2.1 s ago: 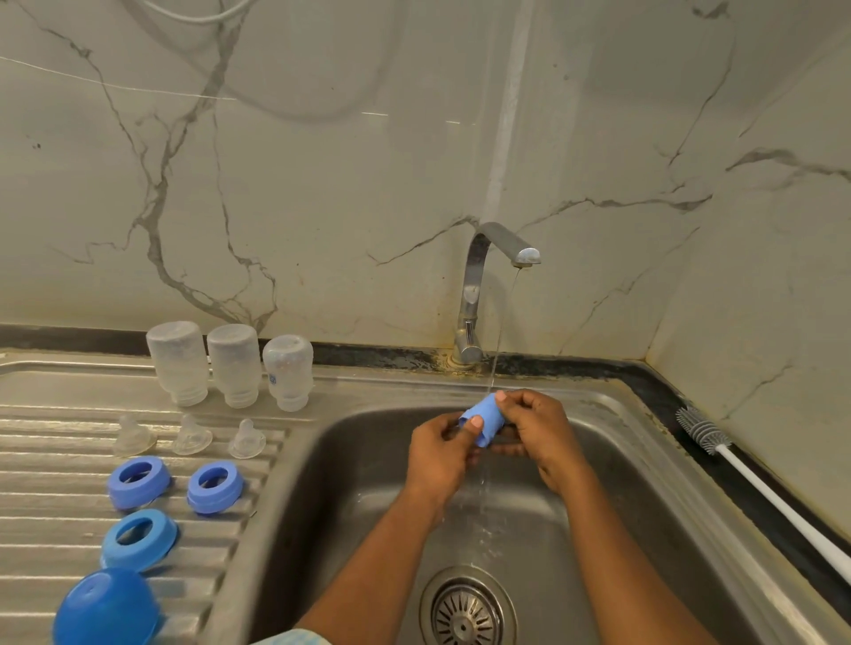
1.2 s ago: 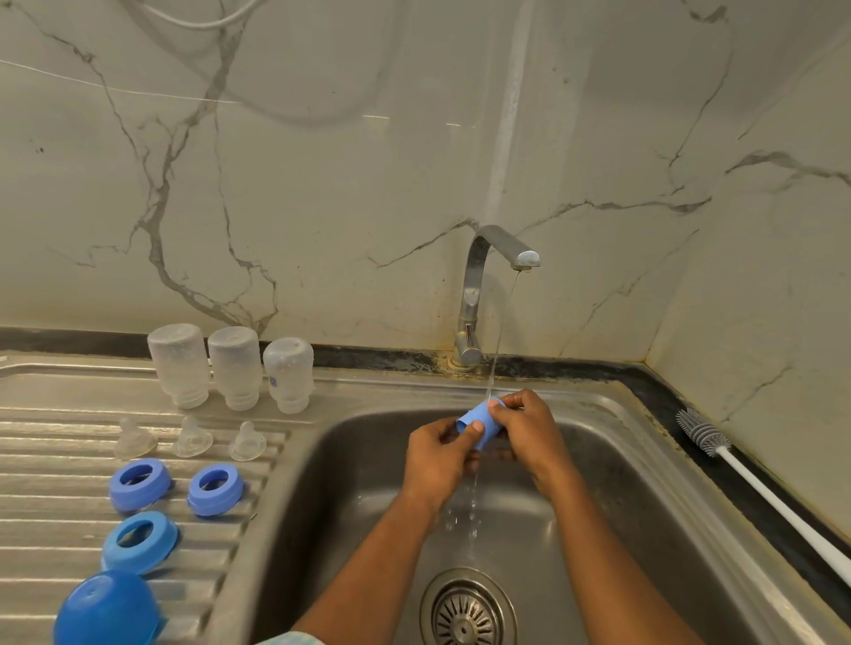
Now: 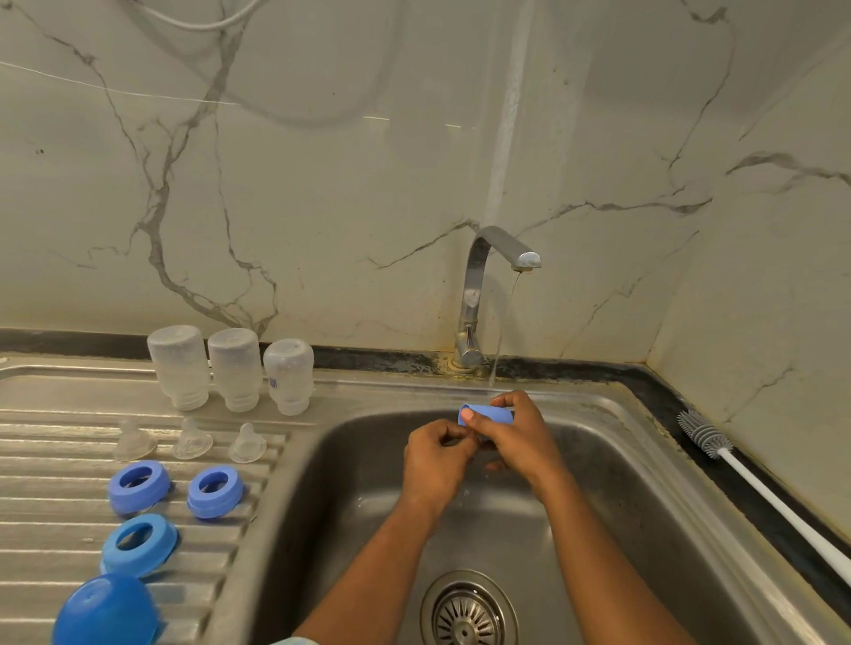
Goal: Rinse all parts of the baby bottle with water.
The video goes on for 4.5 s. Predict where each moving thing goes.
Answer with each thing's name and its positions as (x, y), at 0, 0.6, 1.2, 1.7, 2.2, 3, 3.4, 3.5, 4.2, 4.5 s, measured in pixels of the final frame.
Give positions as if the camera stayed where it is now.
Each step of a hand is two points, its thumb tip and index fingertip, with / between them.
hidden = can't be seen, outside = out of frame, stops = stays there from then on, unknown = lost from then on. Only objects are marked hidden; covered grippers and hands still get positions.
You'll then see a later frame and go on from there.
light blue bottle cap: (487, 416) (492, 419) (473, 438) (475, 450) (485, 429) (490, 439) (541, 470) (555, 466) (551, 415) (546, 447)
left hand: (475, 436)/(481, 442) (487, 448)/(467, 415) (469, 459)/(468, 425) (468, 456)/(451, 404) (463, 453)/(443, 387) (426, 456)/(429, 412) (421, 453)/(433, 421) (422, 459)/(435, 428) stops
right hand: (462, 410)/(486, 404) (465, 414)/(480, 408) (491, 412)/(478, 410) (505, 447)/(486, 444) (472, 452)/(484, 418) (478, 460)/(493, 430) (533, 488)/(554, 440) (545, 474)/(563, 434) (537, 435)/(553, 403) (530, 450)/(544, 434)

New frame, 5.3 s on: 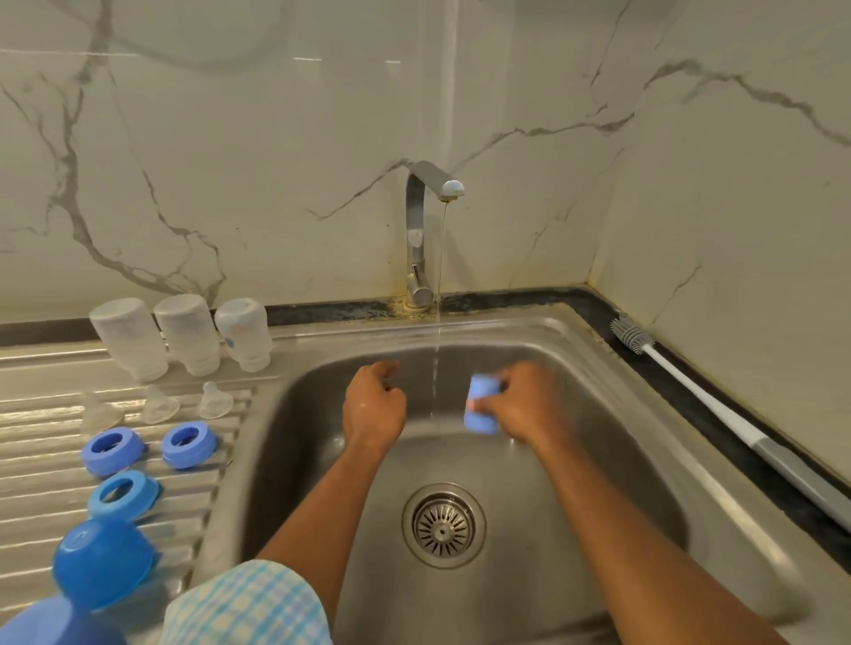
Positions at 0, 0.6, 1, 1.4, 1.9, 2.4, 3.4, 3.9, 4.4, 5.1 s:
light blue bottle cap: (483, 403) (476, 354) (467, 376) (513, 272) (504, 361) (486, 413) (241, 456) outside outside outside
left hand: (388, 394)/(388, 360) (403, 321)/(405, 267) (396, 347)/(404, 287) (400, 440)/(395, 400) (397, 440)/(392, 405) (397, 440)/(392, 407) unknown
right hand: (472, 379)/(486, 368) (463, 357)/(481, 329) (456, 379)/(479, 336) (499, 290)/(533, 254) (492, 372)/(501, 360) (473, 410)/(492, 401) (225, 494)/(240, 406) outside/(108, 617) (329, 426)/(336, 383) (422, 452)/(423, 423)

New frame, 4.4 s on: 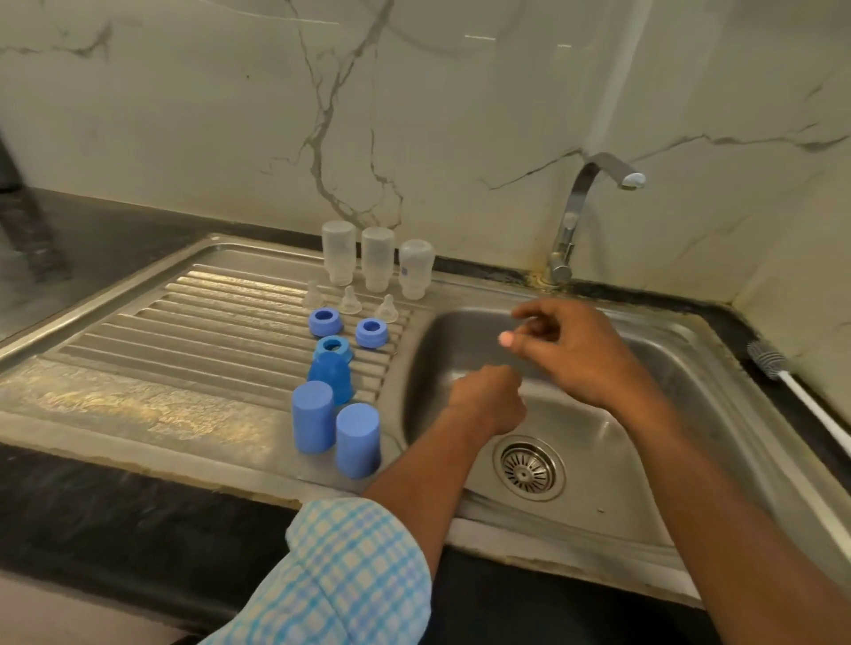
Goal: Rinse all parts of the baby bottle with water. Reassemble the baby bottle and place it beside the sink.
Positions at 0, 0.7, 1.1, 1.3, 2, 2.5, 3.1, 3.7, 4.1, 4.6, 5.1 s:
periwinkle blue screw ring: (371, 332) (371, 332) (371, 332) (371, 332) (371, 331) (392, 323) (530, 312) (540, 335) (533, 341) (534, 350) (553, 359)
clear silicone nipple: (387, 309) (387, 309) (387, 309) (387, 309) (387, 309) (430, 305) (493, 299) (556, 332) (546, 340) (556, 345) (567, 351)
left hand: (514, 396)/(511, 382) (512, 390)/(510, 370) (489, 354)/(487, 341) (459, 309)/(461, 295) (364, 305)/(364, 286) (387, 310)/(390, 291) (487, 315)/(492, 295) (533, 352)/(535, 310) (535, 358)/(542, 322) (550, 365)/(540, 344) (567, 378)/(563, 356)
right hand: (498, 336)/(505, 310) (540, 392)/(543, 373) (514, 364)/(518, 350) (476, 349)/(479, 337) (360, 335)/(383, 320) (376, 335)/(385, 322) (522, 326)/(533, 301) (536, 348)/(542, 318) (542, 340)/(546, 322) (547, 336)/(547, 342) (571, 338)/(566, 344)

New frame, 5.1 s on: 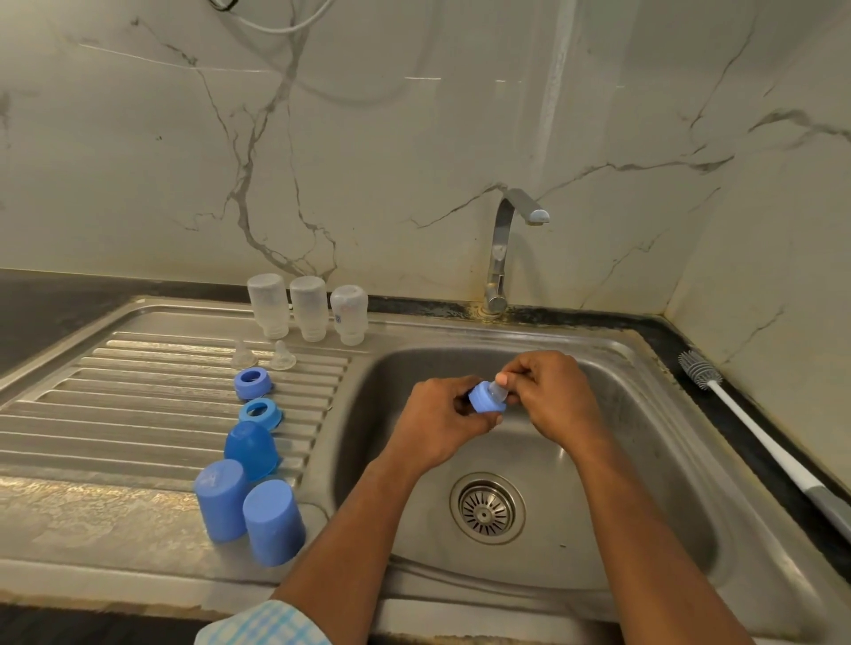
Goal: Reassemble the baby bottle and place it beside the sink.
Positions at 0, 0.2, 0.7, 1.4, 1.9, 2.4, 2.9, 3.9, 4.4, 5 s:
periwinkle blue screw ring: (487, 398) (477, 394) (486, 395) (513, 388) (554, 327) (552, 320) (538, 316) (477, 388) (470, 386) (494, 378)
clear silicone nipple: (497, 390) (489, 386) (496, 385) (526, 374) (569, 318) (568, 314) (553, 311) (487, 374) (480, 375) (504, 364)
clear plastic baby bottle: (310, 307) (310, 307) (310, 307) (310, 307) (310, 307) (310, 307) (310, 307) (310, 307) (312, 309) (401, 304)
left hand: (500, 417)/(496, 393) (493, 406)/(479, 399) (502, 410)/(494, 395) (465, 382)/(446, 343) (458, 382)/(454, 366) (447, 384)/(447, 375) (445, 383)/(446, 373) (310, 280)/(292, 250) (327, 297)/(304, 269) (428, 315)/(392, 275)
right hand: (501, 375)/(498, 381) (492, 374)/(489, 378) (498, 370)/(495, 366) (507, 380)/(519, 377) (541, 337)/(558, 332) (537, 336)/(550, 332) (518, 334)/(529, 336) (469, 393)/(474, 389) (466, 399)/(468, 387) (482, 386)/(490, 367)

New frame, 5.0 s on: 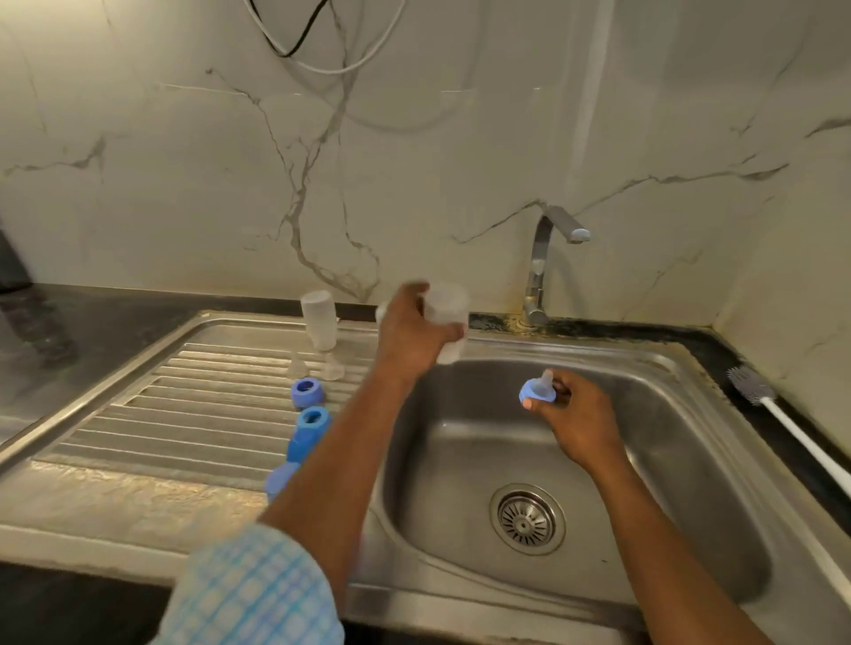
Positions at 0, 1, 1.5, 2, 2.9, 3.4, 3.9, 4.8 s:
periwinkle blue screw ring: (537, 392) (623, 412) (644, 352) (631, 378) (630, 368) (602, 377) (608, 379) (613, 392)
clear silicone nipple: (547, 379) (634, 398) (659, 344) (648, 368) (662, 363) (629, 372) (629, 365) (633, 373)
clear plastic baby bottle: (447, 321) (541, 368) (530, 371) (512, 372) (542, 389) (554, 387) (577, 408) (587, 426)
left hand: (472, 331)/(437, 293) (561, 398)/(525, 356) (550, 400)/(515, 355) (527, 369)/(487, 344) (524, 384)/(522, 375) (538, 383)/(545, 384) (593, 443)/(575, 404) (604, 462)/(591, 426)
right hand: (524, 400)/(532, 381) (611, 402)/(622, 403) (632, 369)/(641, 368) (622, 376)/(629, 373) (625, 366)/(658, 343) (598, 378)/(614, 350) (596, 372)/(596, 384) (588, 384)/(627, 346)

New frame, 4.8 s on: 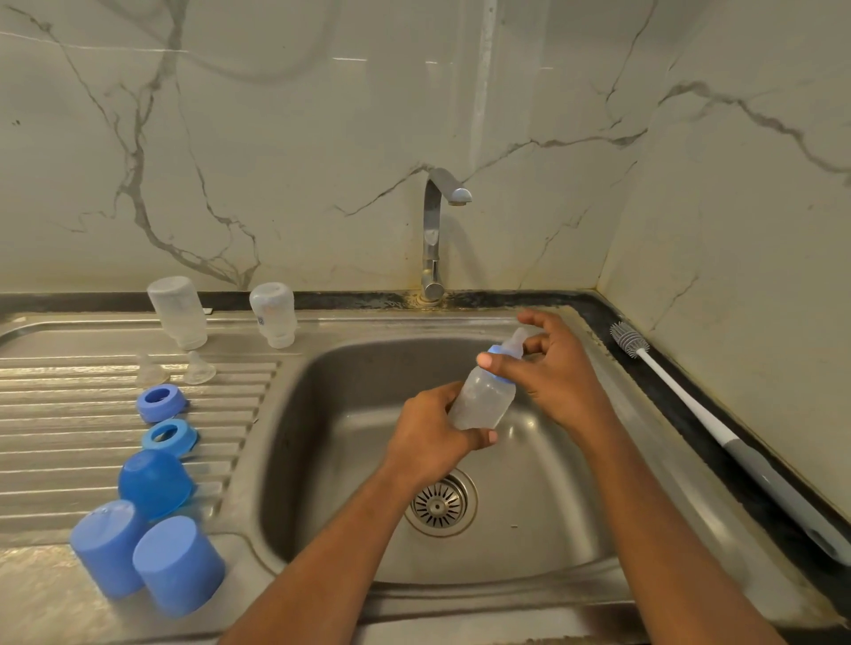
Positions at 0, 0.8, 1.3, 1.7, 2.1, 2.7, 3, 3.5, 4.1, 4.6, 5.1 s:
light blue bottle cap: (178, 565) (178, 565) (178, 565) (178, 565) (178, 565) (178, 565) (176, 559) (364, 387) (388, 299) (415, 415) (380, 356)
periwinkle blue screw ring: (504, 359) (495, 352) (483, 339) (455, 329) (438, 344) (343, 418) (344, 424) (472, 351) (489, 343) (481, 344) (435, 381)
clear silicone nipple: (521, 338) (501, 330) (492, 322) (457, 303) (443, 319) (336, 392) (336, 398) (469, 328) (489, 321) (478, 321) (417, 369)
clear plastic baby bottle: (483, 398) (483, 394) (466, 379) (453, 366) (432, 380) (354, 467) (358, 471) (476, 395) (491, 387) (485, 387) (464, 402)
left hand: (500, 432)/(487, 397) (498, 427)/(487, 384) (489, 414)/(474, 376) (474, 394)/(460, 371) (455, 415)/(426, 381) (200, 556)/(126, 507) (205, 544)/(137, 524) (385, 391)/(359, 354) (408, 333)/(390, 309) (422, 405)/(409, 383) (371, 345)/(376, 355)
right hand: (478, 354)/(515, 311) (480, 363)/(491, 318) (457, 339)/(473, 326) (427, 381)/(468, 311) (410, 394)/(427, 356) (345, 492)/(340, 422) (347, 495)/(343, 425) (456, 398)/(478, 352) (471, 384)/(496, 353) (465, 390)/(487, 353) (445, 425)/(451, 375)

